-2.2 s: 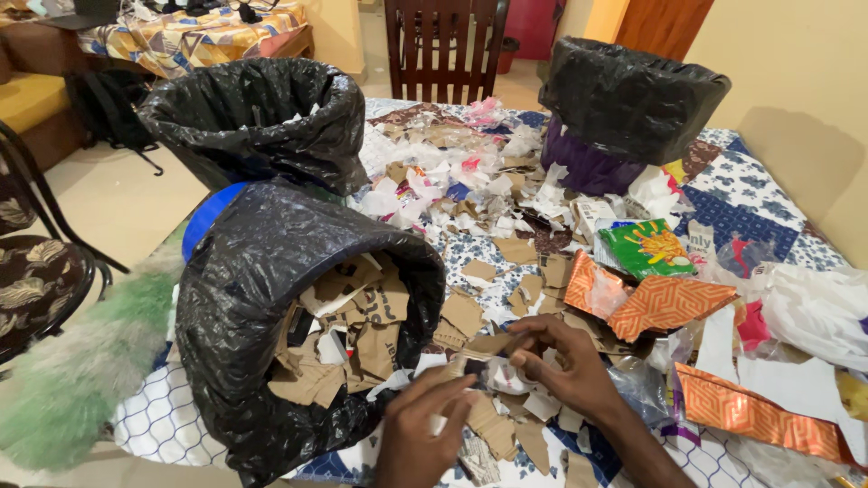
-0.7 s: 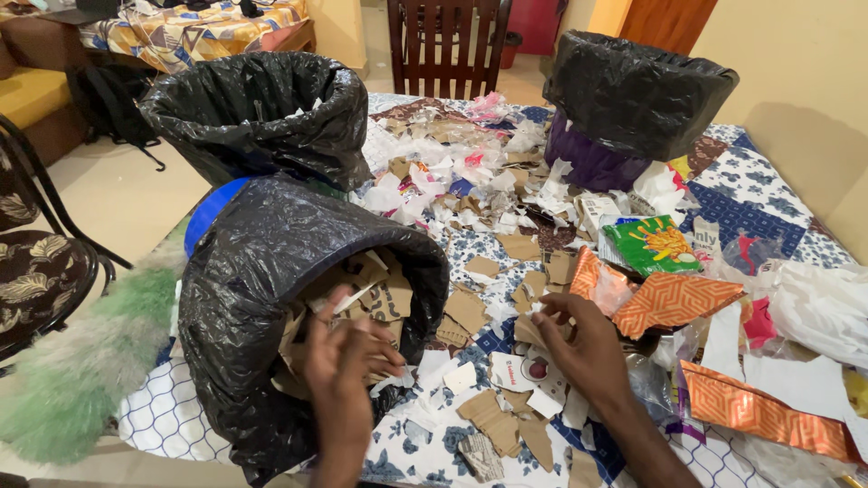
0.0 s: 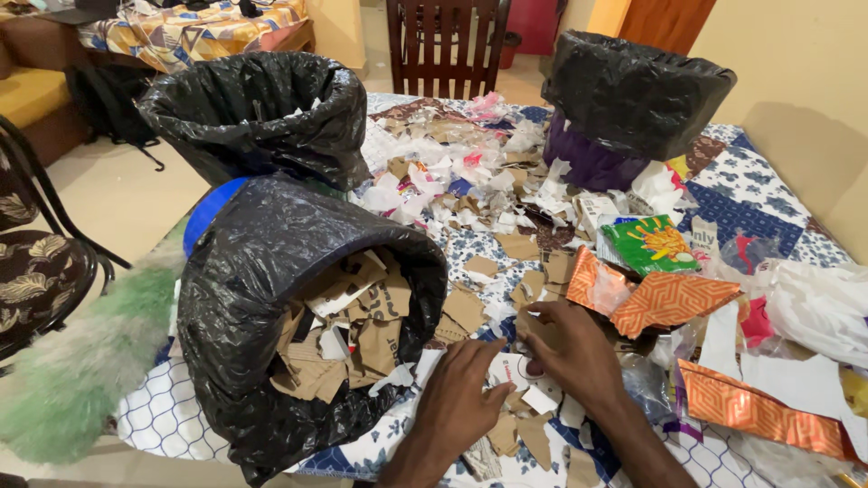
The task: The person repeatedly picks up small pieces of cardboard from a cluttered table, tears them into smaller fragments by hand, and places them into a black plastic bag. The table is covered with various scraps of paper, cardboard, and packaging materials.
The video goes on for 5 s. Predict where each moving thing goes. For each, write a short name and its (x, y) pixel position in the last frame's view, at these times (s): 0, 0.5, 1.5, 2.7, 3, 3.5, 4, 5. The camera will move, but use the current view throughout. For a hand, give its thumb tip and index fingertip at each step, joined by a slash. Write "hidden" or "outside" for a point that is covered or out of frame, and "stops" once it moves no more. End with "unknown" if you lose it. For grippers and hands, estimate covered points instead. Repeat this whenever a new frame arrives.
white printed card scrap: (513, 370) (489, 351) (491, 356) (350, 267) stops
creased brown cardboard piece: (462, 309) (462, 309) (462, 309) (462, 309) (462, 309) (462, 309) (471, 311) (485, 353)
left hand: (508, 389)/(499, 342) (481, 365)/(481, 341) (497, 378)/(494, 365) (346, 283)/(362, 277) (359, 293)/(370, 288) (479, 372)/(477, 351) (495, 348)/(454, 301) (489, 361)/(482, 312)
right hand: (529, 337)/(536, 308) (519, 348)/(517, 337) (513, 348)/(512, 321) (545, 318)/(539, 301) (544, 318)/(539, 301) (544, 320)/(537, 302) (539, 322)/(533, 308) (522, 333)/(529, 320)

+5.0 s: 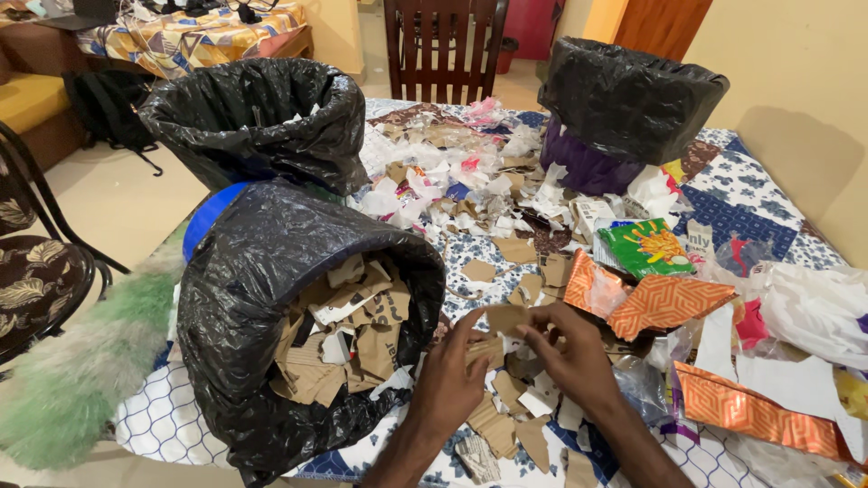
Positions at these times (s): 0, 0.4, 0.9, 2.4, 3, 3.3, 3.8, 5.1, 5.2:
creased brown cardboard piece: (484, 352) (484, 351) (487, 346) (340, 279) hidden hidden hidden hidden hidden
squarish brown cardboard piece: (507, 319) (538, 294) (505, 328) (345, 274) hidden hidden hidden hidden hidden
left hand: (488, 360)/(481, 312) (477, 341)/(478, 333) (479, 349)/(477, 325) (358, 282)/(345, 266) (360, 270)/(339, 260) (363, 276)/(337, 258) (425, 346)/(428, 338) (500, 368)/(491, 346) (503, 364)/(484, 328)
right hand: (521, 332)/(527, 319) (545, 313)/(547, 300) (523, 335)/(526, 336) (556, 305)/(549, 302) (554, 305)/(548, 301) (556, 303)/(549, 299) (538, 329)/(542, 322) (549, 314)/(552, 308) (549, 316)/(552, 309)

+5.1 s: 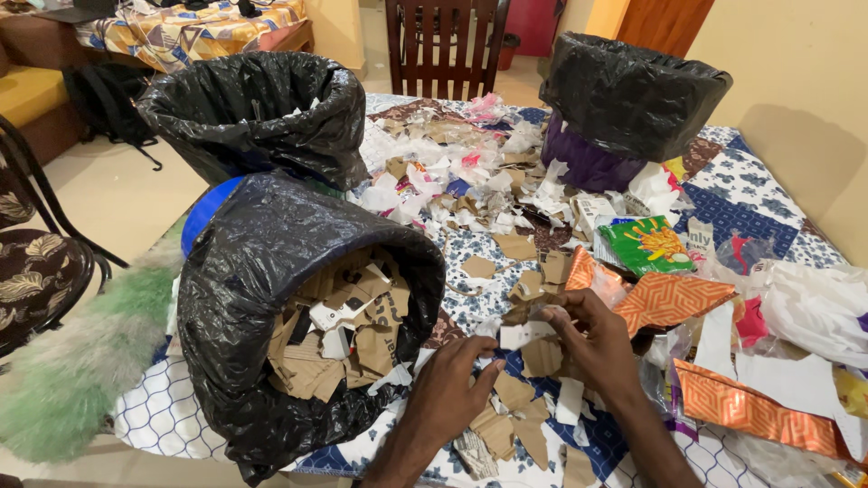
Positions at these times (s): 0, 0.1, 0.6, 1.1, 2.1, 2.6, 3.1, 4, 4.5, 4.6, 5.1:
white card strip with printed symbols: (526, 333) (525, 333) (508, 349) (508, 344) (514, 341) (416, 313) (325, 287) (361, 331) (361, 331) (354, 334) (334, 329)
left hand: (501, 368)/(492, 345) (504, 364)/(485, 327) (497, 363)/(486, 339) (495, 364)/(481, 359) (495, 374)/(502, 358) (410, 349)/(414, 336) (342, 295)/(334, 281) (397, 345)/(403, 340) (439, 382)/(426, 354) (430, 378)/(418, 350) (389, 395)/(416, 353)
right hand: (550, 314)/(554, 308) (551, 315)/(553, 309) (529, 332)/(529, 323) (525, 339)/(527, 324) (523, 344)/(523, 330) (567, 303)/(551, 302) (568, 302)/(566, 294) (585, 297)/(594, 278) (579, 301)/(583, 288) (575, 305)/(579, 293) (563, 319)/(568, 303)

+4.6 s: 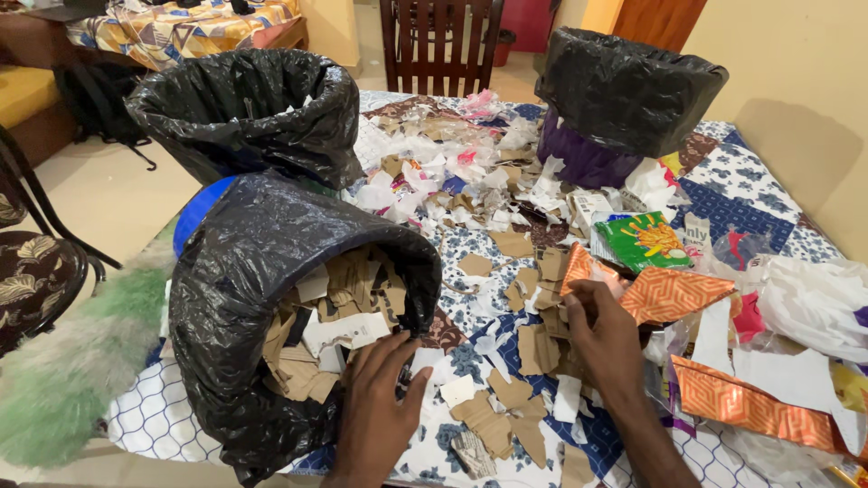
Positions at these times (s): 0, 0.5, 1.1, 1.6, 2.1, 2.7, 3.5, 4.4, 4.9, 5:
white card strip with printed symbols: (347, 332) (326, 328) (319, 320) (366, 364) stops
torn corrugated cardboard piece: (537, 348) (537, 348) (533, 346) (535, 346) (534, 357) (539, 314) (544, 307) (502, 343) (406, 299) (387, 292)
small jagged cardboard scrap: (510, 390) (510, 390) (510, 390) (510, 390) (510, 390) (508, 368) (478, 349) (477, 344) (393, 310) (374, 302)
left hand: (425, 375)/(412, 347) (384, 393)/(410, 350) (364, 366)/(378, 342) (428, 375)/(432, 358) (507, 440)/(488, 376) (503, 393)/(498, 377) (471, 352)/(471, 344) (484, 359)/(483, 348) (393, 333)/(354, 314) (378, 325)/(346, 310)
right hand: (571, 300)/(574, 288) (559, 315)/(563, 298) (515, 351)/(533, 313) (514, 359)/(535, 317) (527, 344)/(534, 333) (559, 308)/(566, 290) (545, 319)/(548, 290) (522, 347)/(519, 320) (540, 329)/(533, 308) (538, 330)/(532, 309)

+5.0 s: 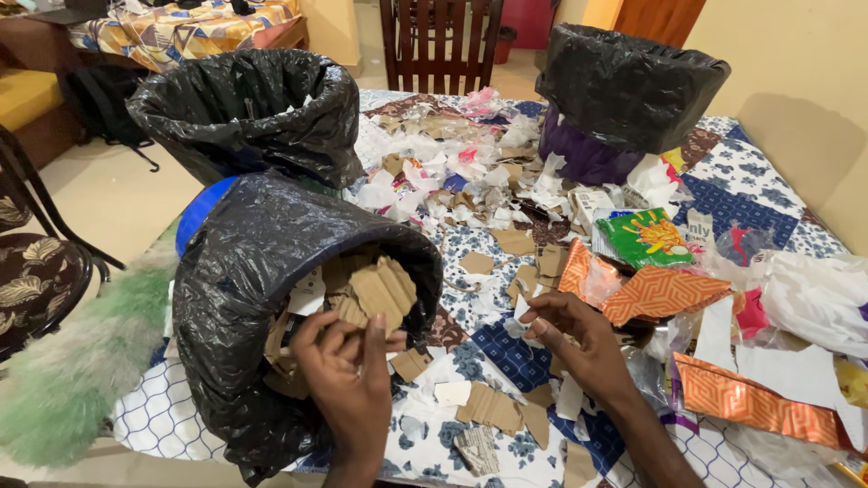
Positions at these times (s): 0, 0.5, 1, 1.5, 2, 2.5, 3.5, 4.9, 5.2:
torn corrugated cardboard piece: (384, 290) (348, 263) hidden hidden hidden hidden hidden hidden hidden
small jagged cardboard scrap: (373, 301) (342, 270) hidden hidden hidden hidden hidden hidden hidden
wide ribbed cardboard piece: (488, 407) (488, 407) (488, 407) (488, 407) (488, 407) (485, 402) (469, 379) (496, 368) (487, 362)
narrow brown cardboard scrap: (536, 415) (536, 415) (536, 415) (536, 415) (536, 415) (529, 401) (532, 407) (505, 348) (493, 353)
left hand: (377, 324)/(345, 309) (349, 282)/(353, 270) (332, 279)/(333, 259) (340, 282)/(346, 268) (478, 408)/(478, 374) (495, 428)/(481, 372) (468, 390)/(463, 370) (483, 372)/(478, 348) (473, 369)/(472, 339)
right hand: (538, 328)/(532, 307) (537, 329)/(531, 308) (532, 330)/(527, 310) (517, 338)/(515, 321) (506, 373)/(499, 355) (527, 429)/(502, 371) (525, 410)/(529, 389) (527, 346)/(524, 337) (517, 357)/(515, 350)

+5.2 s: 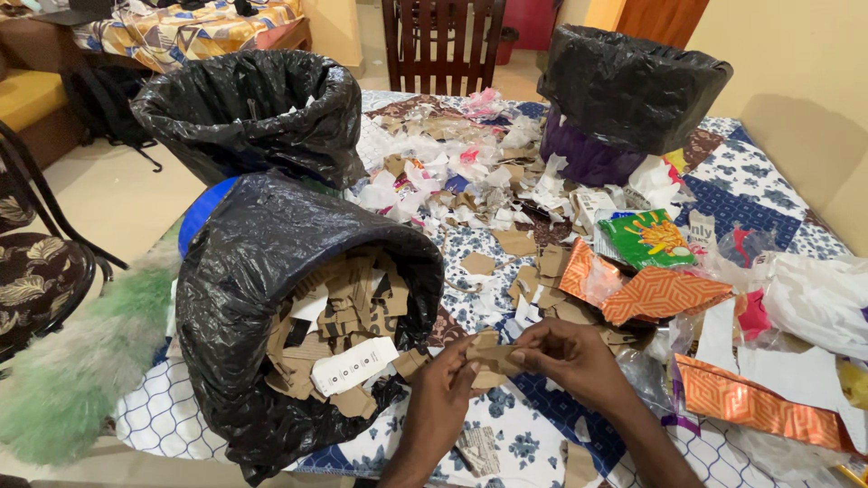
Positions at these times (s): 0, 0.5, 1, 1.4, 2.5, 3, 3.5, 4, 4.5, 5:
wide ribbed cardboard piece: (490, 362) (493, 367) (482, 367) (464, 351) hidden hidden hidden hidden hidden hidden
narrow brown cardboard scrap: (496, 352) (497, 358) (486, 360) (461, 340) hidden hidden hidden hidden hidden hidden
bent brown cardboard piece: hidden hidden hidden (526, 283) (526, 283) (526, 283) (525, 286) (535, 288) (553, 274) (556, 271)
left hand: (476, 369)/(475, 339) (482, 369)/(489, 358) (481, 373)/(465, 344) (466, 364)/(466, 353) (319, 266)/(322, 247) (344, 286)/(353, 279) (507, 342)/(502, 322) (497, 288)/(492, 264) (473, 281)/(478, 252) (484, 276)/(473, 243)
right hand: (520, 357)/(517, 350) (514, 356)/(516, 357) (525, 346)/(524, 342) (526, 340)/(527, 338) (558, 311)/(556, 305) (558, 312)/(556, 304) (542, 298)/(534, 281) (540, 298)/(530, 285) (561, 275)/(563, 265) (560, 271)/(570, 252)

